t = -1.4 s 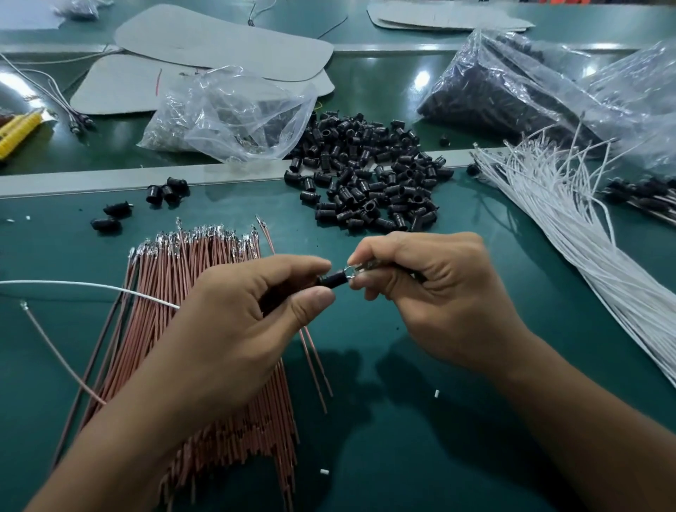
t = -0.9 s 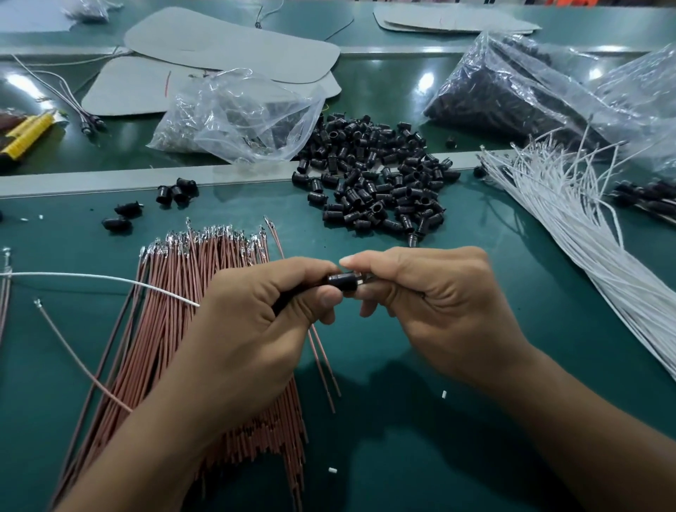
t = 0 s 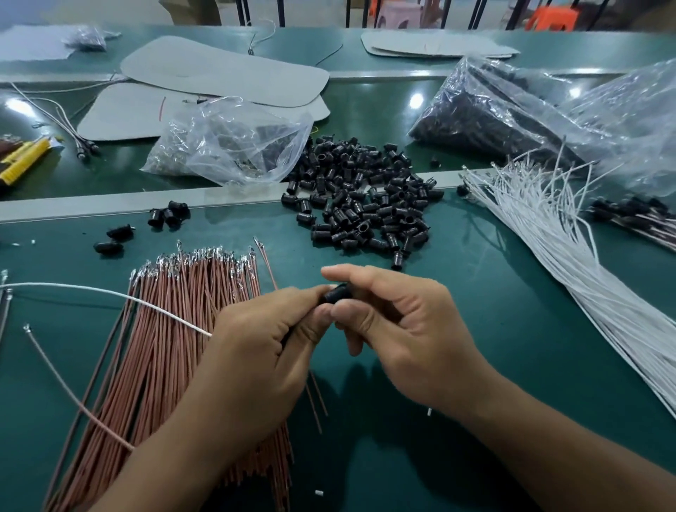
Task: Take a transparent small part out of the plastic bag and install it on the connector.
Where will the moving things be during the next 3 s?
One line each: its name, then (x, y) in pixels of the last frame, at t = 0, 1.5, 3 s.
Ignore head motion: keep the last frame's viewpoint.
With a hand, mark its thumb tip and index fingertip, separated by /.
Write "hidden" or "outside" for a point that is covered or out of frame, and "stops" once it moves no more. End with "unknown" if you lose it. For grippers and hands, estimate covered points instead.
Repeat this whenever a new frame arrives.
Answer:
black connector with red and white wires: (337, 293) (386, 254) outside
left hand: (337, 305)/(349, 314) (280, 298)/(278, 319) (313, 317)/(310, 324)
right hand: (335, 294)/(319, 264) (373, 254)/(368, 252) (635, 169)/(638, 160)

